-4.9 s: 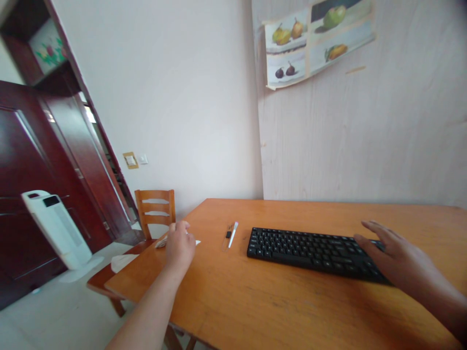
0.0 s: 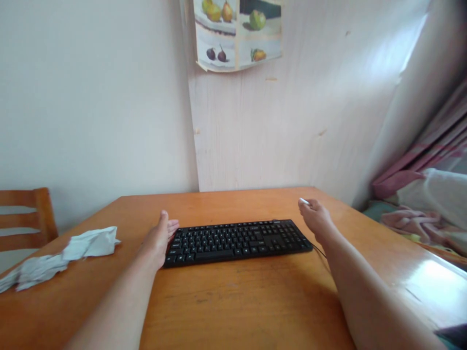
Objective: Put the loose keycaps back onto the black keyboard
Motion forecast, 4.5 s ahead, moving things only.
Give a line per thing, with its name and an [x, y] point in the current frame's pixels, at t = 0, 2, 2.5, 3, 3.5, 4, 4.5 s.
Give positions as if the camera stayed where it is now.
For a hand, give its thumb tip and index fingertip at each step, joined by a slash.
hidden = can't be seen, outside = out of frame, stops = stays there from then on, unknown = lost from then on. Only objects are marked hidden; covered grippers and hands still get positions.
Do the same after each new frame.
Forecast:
small white cleaning brush: [305, 202] hidden [293, 214] [289, 191] [214, 190] [199, 212] [193, 219]

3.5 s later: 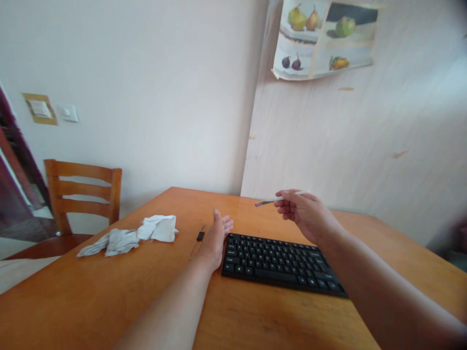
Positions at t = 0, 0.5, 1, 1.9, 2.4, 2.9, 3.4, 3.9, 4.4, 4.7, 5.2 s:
small white cleaning brush: [279, 199] [256, 218] [249, 224] [252, 226] [257, 223] [250, 228] [266, 225] [280, 224] [280, 223] [273, 224] [292, 216]
right hand: [282, 193]/[281, 198] [255, 211]/[257, 217] [247, 218]/[248, 225] [250, 220]/[252, 228] [253, 218]/[256, 227] [249, 221]/[251, 230] [262, 220]/[266, 230] [277, 216]/[280, 224] [278, 216]/[282, 224] [274, 218]/[277, 227] [290, 211]/[292, 218]

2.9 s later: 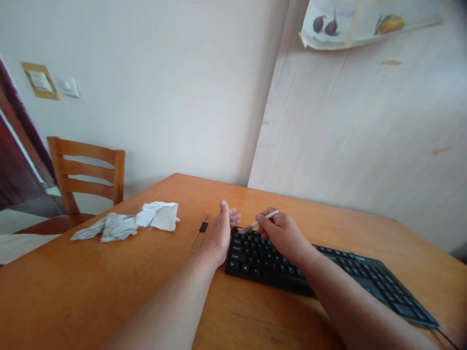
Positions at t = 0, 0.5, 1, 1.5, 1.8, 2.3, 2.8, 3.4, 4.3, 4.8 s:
small white cleaning brush: [259, 223] [276, 221] [292, 220] [293, 220] [285, 220] [308, 213] [262, 213] [265, 218] [278, 217] [283, 217]
right hand: [258, 215]/[259, 225] [273, 215]/[276, 226] [290, 212]/[293, 221] [291, 212]/[296, 221] [286, 213]/[290, 224] [306, 207]/[307, 215] [264, 208]/[263, 214] [266, 214]/[266, 219] [280, 212]/[279, 218] [284, 209]/[287, 220]

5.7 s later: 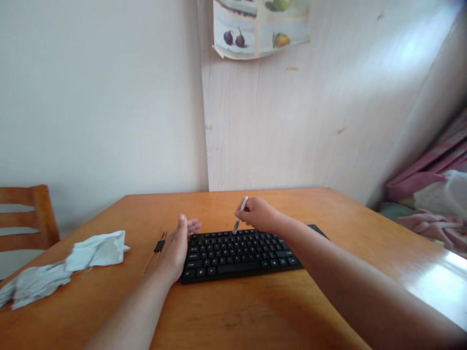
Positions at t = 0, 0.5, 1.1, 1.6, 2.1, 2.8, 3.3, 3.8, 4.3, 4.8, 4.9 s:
small white cleaning brush: [240, 215] [271, 210] [267, 211] [268, 210] [280, 211] [281, 211] [296, 207] [303, 208] [308, 209] [300, 207] [305, 208]
right hand: [237, 216]/[241, 221] [270, 208]/[273, 215] [266, 210]/[269, 216] [268, 208]/[269, 213] [280, 209]/[280, 212] [281, 209]/[283, 213] [294, 203]/[293, 204] [303, 204]/[301, 205] [305, 204]/[302, 202] [300, 205]/[297, 208] [304, 205]/[301, 206]

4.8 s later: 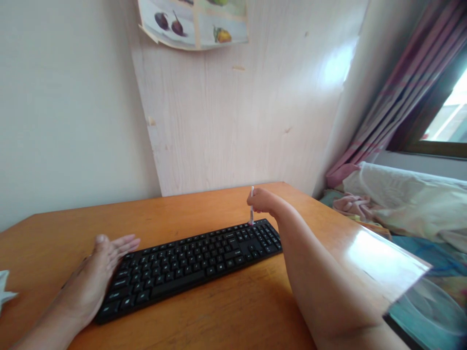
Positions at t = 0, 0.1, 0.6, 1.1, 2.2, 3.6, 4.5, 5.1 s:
small white cleaning brush: [252, 206] [257, 206] [254, 207] [259, 206] [238, 205] [244, 205] [237, 210] [221, 215]
right hand: [251, 203]/[250, 207] [255, 203]/[254, 204] [252, 205]/[253, 207] [257, 202]/[257, 202] [238, 203]/[238, 208] [242, 207]/[245, 209] [234, 210]/[240, 215] [216, 216]/[222, 220]

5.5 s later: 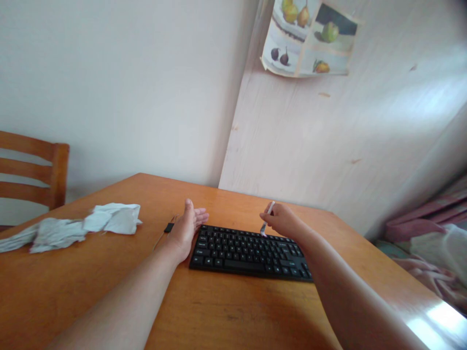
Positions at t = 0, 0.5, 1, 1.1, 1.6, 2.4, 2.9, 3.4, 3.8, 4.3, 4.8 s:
small white cleaning brush: [267, 218] [252, 217] [240, 214] [239, 214] [222, 212] [212, 212] [218, 212] [221, 214] [215, 217] [236, 220] [234, 220]
right hand: [262, 217]/[267, 223] [247, 214]/[252, 221] [236, 212]/[243, 218] [234, 212]/[241, 218] [217, 210]/[223, 216] [209, 209]/[212, 215] [217, 211]/[217, 216] [222, 214]/[221, 215] [212, 218]/[215, 220] [233, 219]/[236, 222] [227, 220]/[231, 225]

